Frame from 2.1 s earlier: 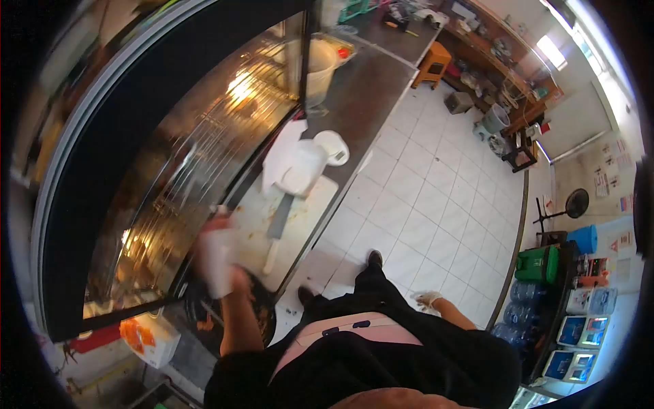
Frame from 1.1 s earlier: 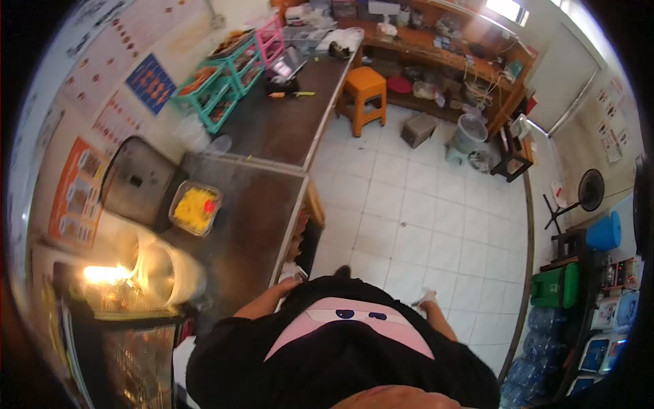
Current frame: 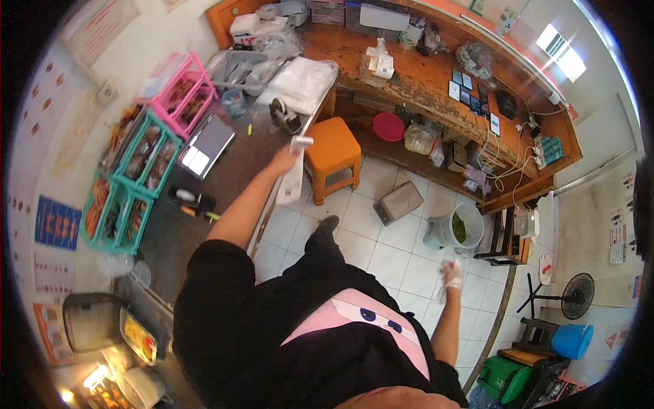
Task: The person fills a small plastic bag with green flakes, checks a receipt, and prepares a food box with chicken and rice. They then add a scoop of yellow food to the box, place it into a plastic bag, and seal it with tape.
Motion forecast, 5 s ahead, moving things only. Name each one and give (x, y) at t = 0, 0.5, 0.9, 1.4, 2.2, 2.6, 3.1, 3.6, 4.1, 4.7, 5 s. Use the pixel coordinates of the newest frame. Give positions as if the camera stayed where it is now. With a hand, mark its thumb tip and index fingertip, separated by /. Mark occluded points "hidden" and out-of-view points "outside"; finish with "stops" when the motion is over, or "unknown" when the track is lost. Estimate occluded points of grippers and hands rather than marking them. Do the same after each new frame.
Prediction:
paper receipt: (292, 176) (248, 151) hidden hidden hidden hidden (260, 151) hidden hidden hidden hidden
clear plastic bag: hidden hidden (304, 86) (302, 82) (301, 84) (302, 86) (311, 68) (366, 59) (435, 387) outside outside
left hand: (301, 149)/(297, 150) (251, 154)/(254, 151) (319, 84)/(320, 79) (315, 74)/(314, 76) (310, 85)/(310, 84) (314, 87)/(311, 87) (308, 62)/(302, 65) (378, 68)/(376, 68) (466, 362)/(471, 377) outside outside
right hand: (444, 262)/(443, 263) (401, 266)/(394, 271) (417, 209)/(419, 211) (386, 286)/(389, 285) (406, 237)/(405, 240) (392, 282)/(392, 285) (390, 257)/(390, 260) (414, 226)/(414, 227) outside/(423, 386) outside outside

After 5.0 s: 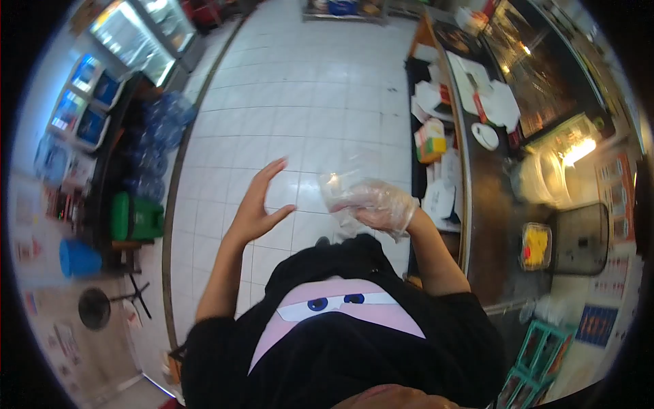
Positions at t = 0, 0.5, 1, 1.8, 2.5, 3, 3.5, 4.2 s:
clear plastic bag: (353, 192) (414, 109) (392, 42) (414, 14) (432, 4) (433, 9) (415, 1) outside
left hand: (295, 208)/(283, 163) (386, 100)/(388, 100) (380, 44)/(379, 48) (407, 3)/(409, 6) outside (419, 1)/(421, 1) outside outside
right hand: (357, 209)/(340, 203) (421, 104)/(419, 91) (405, 25)/(410, 22) (427, 20)/(425, 23) (440, 8)/(444, 15) (444, 14)/(445, 16) (452, 23)/(461, 29) (455, 3)/(458, 4)

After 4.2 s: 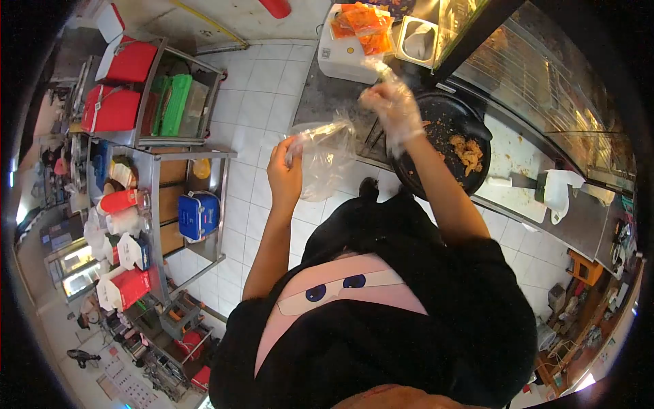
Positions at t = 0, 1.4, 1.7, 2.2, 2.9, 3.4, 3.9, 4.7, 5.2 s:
clear plastic bag: (324, 155) (388, 163) (403, 159) (381, 125) (370, 121) (346, 124) (275, 187) (214, 209) (158, 209)
clump of fried chicken scraps: (468, 153) (468, 153) (468, 153) (468, 153) (461, 153) (348, 122) (275, 189) hidden hidden
small fried chicken scrap: hidden (410, 112) (411, 119) (413, 134) (361, 110) hidden hidden hidden hidden
left hand: (300, 147)/(297, 139) (300, 189)/(330, 164) (340, 212)/(349, 202) (366, 132)/(367, 123) (325, 127)/(327, 117) (314, 117)/(320, 114) (220, 196)/(231, 192) (277, 303)/(278, 304) (302, 280)/(305, 279)
right hand: (362, 101)/(361, 90) (421, 123)/(425, 107) (440, 154)/(442, 139) (414, 147)/(414, 118) (454, 149)/(453, 134) (358, 95)/(357, 81) (331, 153)/(313, 147) (218, 198)/(219, 193) (171, 197)/(175, 192)

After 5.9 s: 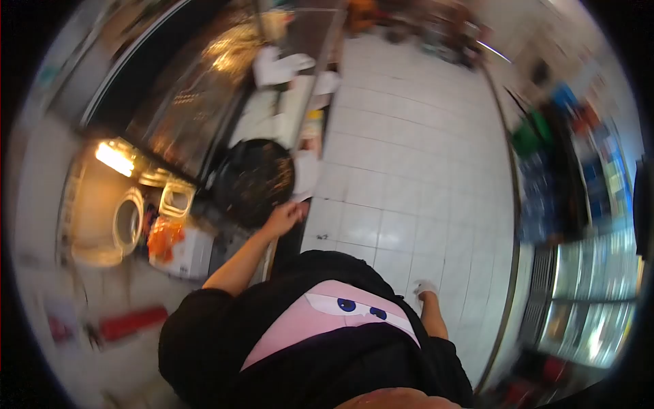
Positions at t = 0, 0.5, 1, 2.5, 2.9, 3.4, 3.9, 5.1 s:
fried chicken piece: hidden hidden hidden hidden (207, 116) (207, 128) (239, 122) (241, 183)
black stone pestle: (238, 158) (238, 158) (238, 158) (238, 158) (238, 158) (238, 158) (238, 158) (247, 171)
sliding glass warmer door: (174, 128) (174, 121) (210, 67) (223, 55) stops
left hand: (299, 213)/(301, 211) (207, 131)/(172, 144) (232, 81)/(204, 92) (335, 310)/(332, 313) (343, 293)/(342, 295) (331, 302)/(329, 303) (353, 295)/(349, 298) (348, 302)/(347, 305)
right hand: (413, 292)/(416, 284) (332, 171)/(324, 166) (311, 109)/(305, 108) (168, 103)/(164, 102) (203, 109)/(202, 100) (205, 118)/(203, 113) (228, 134)/(223, 113) (248, 170)/(241, 171)

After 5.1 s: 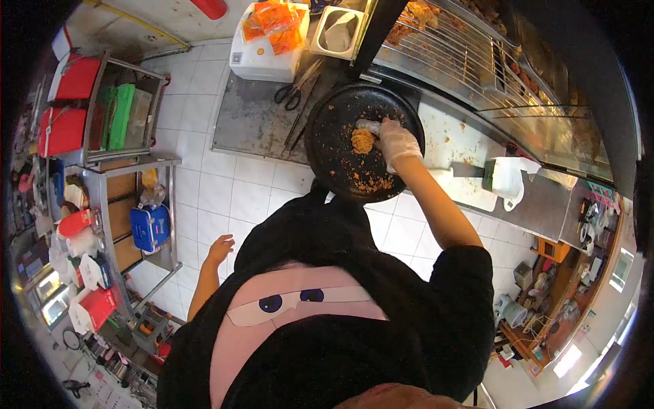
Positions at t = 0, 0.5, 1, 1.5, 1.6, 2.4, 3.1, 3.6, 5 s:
fried chicken piece: (363, 140) (363, 140) (363, 140) (363, 140) (363, 140) (371, 131) (370, 124) hidden (509, 178)
black stone pestle: (384, 131) (357, 146) (368, 125) (375, 124) (382, 119) (404, 139) (420, 155) stops
sliding glass warmer door: (542, 131) (542, 131) (542, 131) (542, 131) (542, 131) (542, 131) (542, 131) (542, 131) (490, 71)
left hand: (232, 241)/(232, 237) (238, 230)/(237, 225) (232, 240)/(232, 234) (234, 233)/(234, 229) (232, 234)/(232, 228) (235, 237)/(235, 231) (238, 224)/(239, 219) (264, 163)/(269, 158) (485, 95)/(510, 87)
right hand: (383, 138)/(384, 127) (348, 155)/(341, 129) (361, 133)/(368, 101) (368, 125)/(377, 98) (371, 123)/(381, 95) (346, 157)/(348, 128) (342, 144)/(359, 113) (361, 133)/(359, 112) (504, 193)/(511, 175)

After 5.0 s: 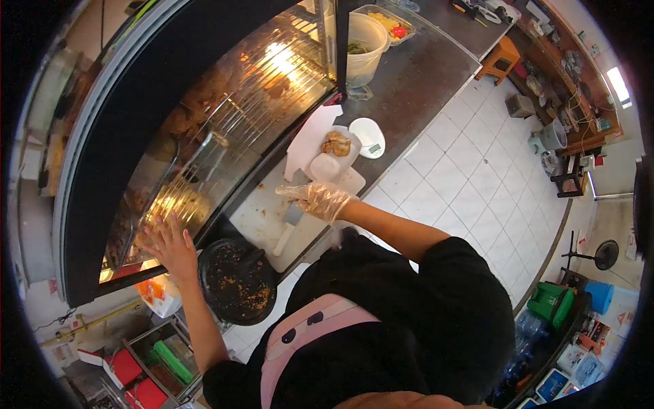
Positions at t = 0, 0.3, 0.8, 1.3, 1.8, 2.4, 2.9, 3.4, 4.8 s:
red and white food box: (331, 153) (331, 153) (331, 153) (331, 153) (331, 153) (331, 153) (323, 154) (371, 135) (478, 17)
fried chicken piece: (335, 144) (335, 144) (335, 144) (335, 144) (335, 144) (335, 144) (332, 144) (376, 128) (479, 19)
sliding glass warmer door: (179, 194) (166, 211) (163, 212) (163, 212) (163, 212) (163, 212) (163, 212) (163, 212) hidden
left hand: (182, 229)/(171, 211) (190, 251)/(164, 239) (290, 273)/(295, 267) (245, 259)/(257, 244) (207, 239)/(236, 223) (245, 204)/(232, 198) (298, 171)/(295, 172) (344, 143)/(338, 152) (490, 29)/(486, 29)
right hand: (299, 208)/(283, 191) (273, 237)/(253, 219) (251, 208)/(257, 183) (230, 206)/(241, 175) (234, 269)/(233, 257) (372, 272)/(382, 269) (457, 244)/(457, 242) (483, 195)/(483, 194) (497, 22)/(500, 21)

